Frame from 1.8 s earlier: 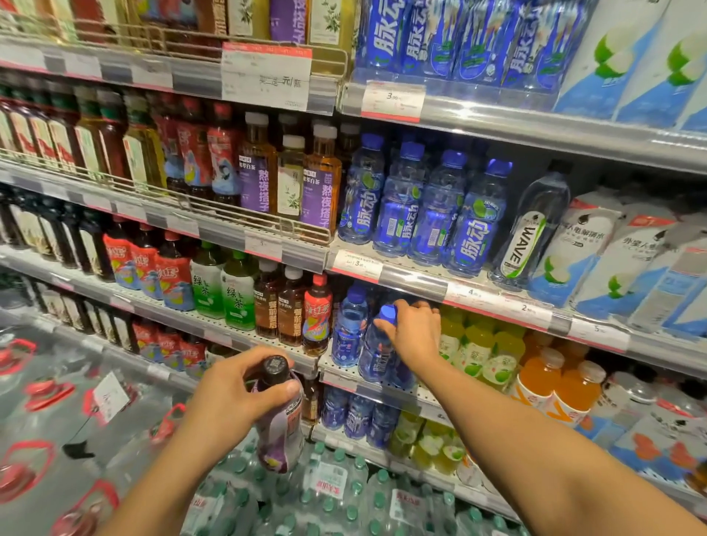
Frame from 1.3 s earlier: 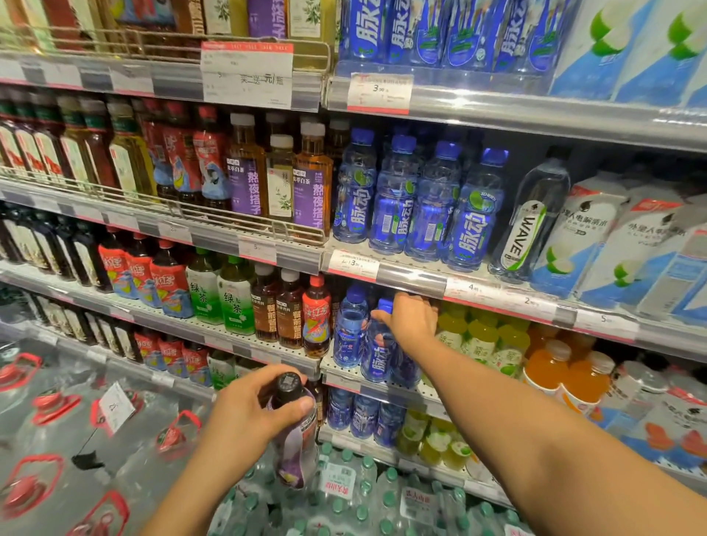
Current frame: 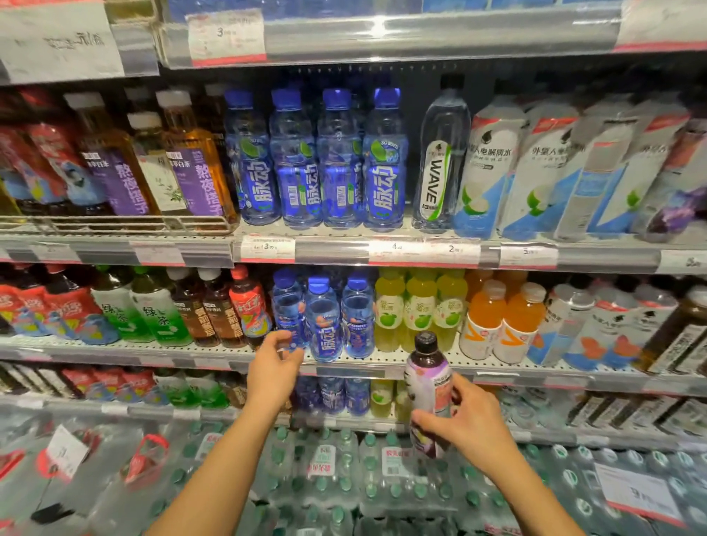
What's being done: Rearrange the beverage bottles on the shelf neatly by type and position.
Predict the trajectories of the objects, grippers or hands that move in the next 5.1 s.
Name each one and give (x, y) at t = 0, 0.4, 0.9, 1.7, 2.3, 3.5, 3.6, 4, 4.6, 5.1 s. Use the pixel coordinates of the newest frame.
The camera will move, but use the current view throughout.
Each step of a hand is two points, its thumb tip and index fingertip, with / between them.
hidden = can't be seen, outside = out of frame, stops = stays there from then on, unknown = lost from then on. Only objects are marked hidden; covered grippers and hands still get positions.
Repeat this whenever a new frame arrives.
purple sparkling water bottle with black cap: (429, 395) (448, 401) (459, 403) (475, 413) (473, 411) outside outside outside outside outside
left hand: (302, 350)/(293, 339) (303, 323)/(270, 304) (297, 331)/(275, 314) (334, 346)/(333, 351) (298, 352)/(294, 354) (628, 322)/(643, 269) (624, 323)/(634, 270) (627, 328)/(611, 283) (635, 325)/(609, 293) (660, 298)/(637, 276)
right hand: (412, 420)/(426, 389) (433, 431)/(446, 397) (441, 431)/(459, 393) (454, 444)/(469, 403) (453, 442)/(469, 398) outside outside outside outside outside

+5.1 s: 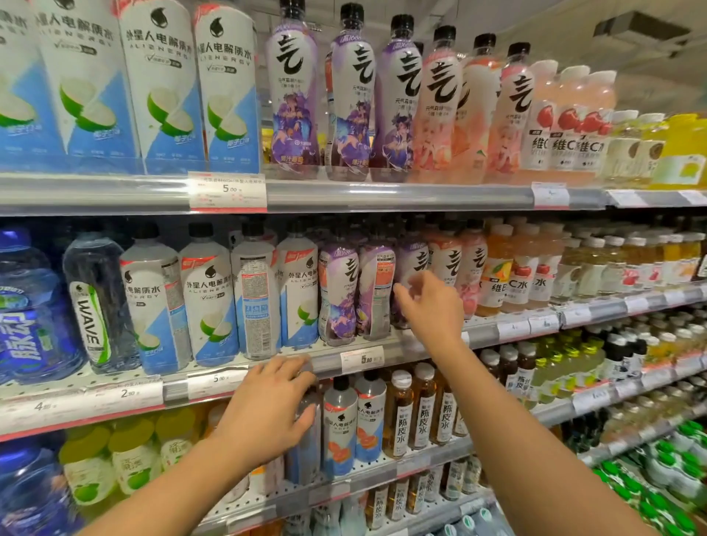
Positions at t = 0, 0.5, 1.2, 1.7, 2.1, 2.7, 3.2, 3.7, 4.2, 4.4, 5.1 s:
left hand: (317, 407)/(315, 384) (356, 274)/(326, 224) (350, 285)/(333, 233) (303, 350)/(289, 331) (190, 404)/(188, 370) (216, 335)/(218, 273) (207, 341)/(207, 297) outside/(21, 513) unknown
right hand: (395, 283)/(409, 287) (402, 260)/(417, 239) (407, 264)/(426, 237) (344, 353)/(345, 329) (271, 338)/(273, 313) (288, 261)/(306, 237) (287, 269)/(308, 237) (141, 463)/(144, 436) outside unknown

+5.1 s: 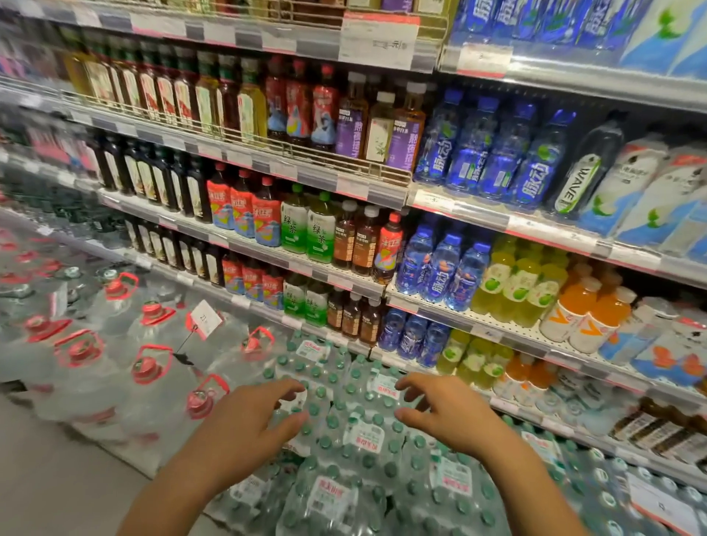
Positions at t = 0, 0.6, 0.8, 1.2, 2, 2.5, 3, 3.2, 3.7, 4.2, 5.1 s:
red-label iced tea bottle with red cap: (388, 248) (388, 248) (388, 248) (388, 248) (385, 248) (362, 278) (346, 226) (343, 202) (340, 149) (332, 67) outside
left hand: (309, 409)/(311, 379) (309, 306)/(312, 292) (326, 279)/(330, 267) (350, 230)/(356, 190) (345, 227)/(354, 189) (342, 203)/(350, 182) (302, 137)/(309, 125) (298, 110)/(305, 97) (308, 3)/outside outside outside
right hand: (391, 408)/(393, 383) (352, 337)/(359, 320) (360, 322)/(367, 307) (372, 253)/(390, 240) (371, 236)/(390, 236) (359, 258)/(373, 264) (341, 212)/(351, 208) (335, 190)/(346, 185) (329, 132)/(339, 122) (319, 36)/(327, 18) outside

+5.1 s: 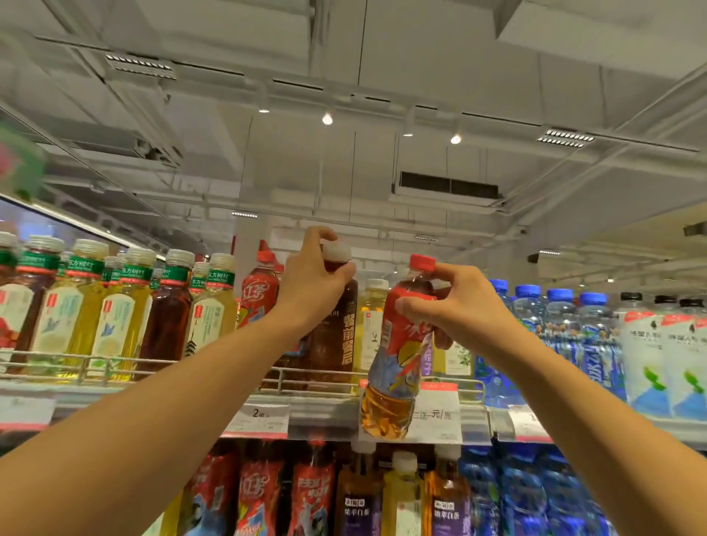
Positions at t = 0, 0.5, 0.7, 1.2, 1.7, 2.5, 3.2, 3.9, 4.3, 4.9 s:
red-label iced tea bottle with red cap: (400, 348) (349, 286) (334, 308) (335, 323) stops
brown-label dark tea bottle with white cap: (331, 320) (257, 294) (228, 317) (224, 351) (255, 368) (386, 417) (443, 434) (447, 453) (472, 501) outside
left hand: (353, 262)/(337, 236) (286, 212)/(270, 178) (269, 234)/(256, 192) (269, 265)/(254, 220) (294, 285)/(279, 240) (339, 280)/(337, 276) (313, 317)/(302, 249) (319, 312)/(309, 251) (388, 454)/(393, 417) outside
right hand: (397, 303)/(402, 286) (340, 250)/(357, 230) (316, 270)/(343, 248) (324, 292)/(342, 268) (321, 296)/(337, 266) (372, 397)/(382, 367) (428, 416)/(433, 380) (428, 434)/(434, 397) (457, 491)/(457, 447) outside

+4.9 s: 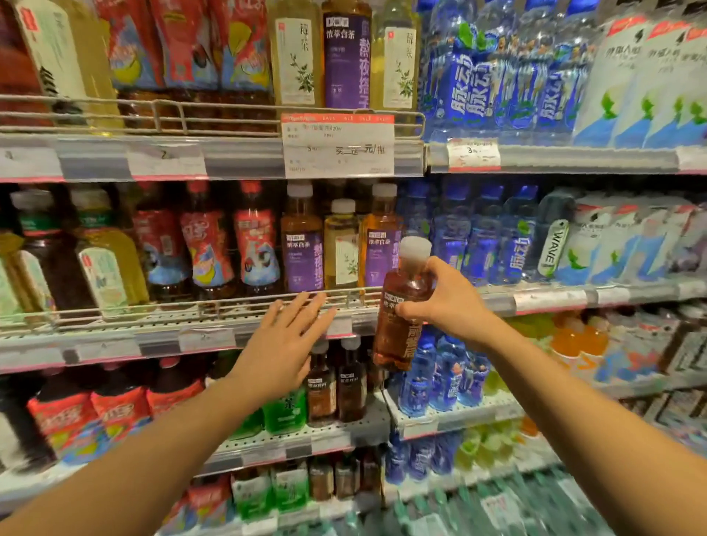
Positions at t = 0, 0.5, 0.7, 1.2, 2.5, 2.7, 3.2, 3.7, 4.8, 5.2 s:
brown-label dark tea bottle with white cap: (402, 305) (394, 373) (387, 383) (383, 379) stops
left hand: (310, 360)/(328, 308) (308, 366)/(322, 317) (310, 363)/(324, 317) (311, 360)/(324, 317) (314, 362)/(324, 320) (315, 366)/(324, 321) (316, 368)/(325, 323) (317, 353)/(328, 329) (303, 195)/(305, 144) (307, 200)/(307, 144)
right hand: (395, 310)/(409, 279) (387, 382)/(398, 350) (382, 389)/(396, 364) (381, 378)/(399, 343) (374, 348)/(390, 341) (374, 350)/(389, 342) (371, 352)/(387, 343) (393, 372)/(389, 345) (365, 27)/(366, 35) outside

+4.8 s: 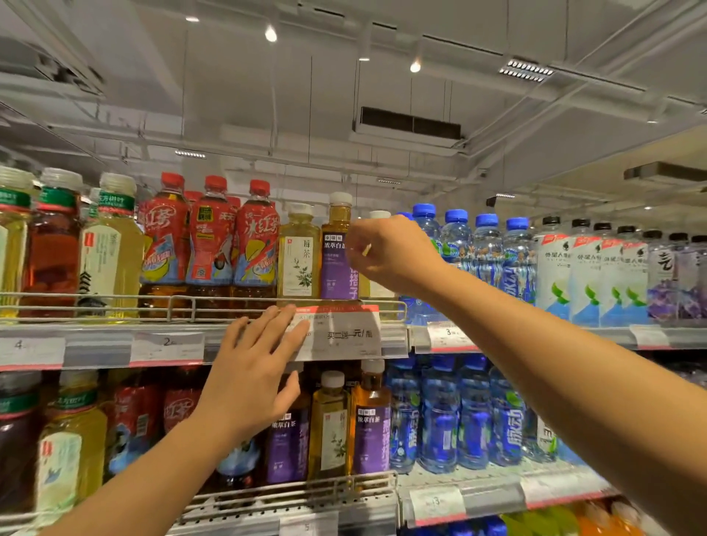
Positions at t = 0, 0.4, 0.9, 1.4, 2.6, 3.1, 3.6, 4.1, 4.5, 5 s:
purple-label amber tea bottle with white cap: (339, 251) (340, 249) (344, 245) (346, 242) outside outside outside (386, 430) (337, 413) (333, 422)
pale yellow tea bottle with white label: (330, 429) (330, 429) (330, 429) (330, 429) (330, 429) (333, 427) (334, 434) (250, 490) outside outside
left hand: (294, 376)/(300, 327) (297, 380)/(302, 327) (298, 379)/(302, 325) (299, 381)/(302, 326) (332, 424)/(327, 382) (345, 408)/(328, 399) (346, 421)/(331, 397) (255, 495)/(240, 447) outside/(194, 493) outside/(206, 494)
right hand: (355, 250)/(355, 254) (351, 215)/(350, 184) (329, 203)/(350, 184) (334, 205)/(353, 182) outside/(531, 502) outside/(505, 514) outside/(472, 480) (390, 396)/(410, 377) (331, 368)/(358, 354) (322, 378)/(350, 376)

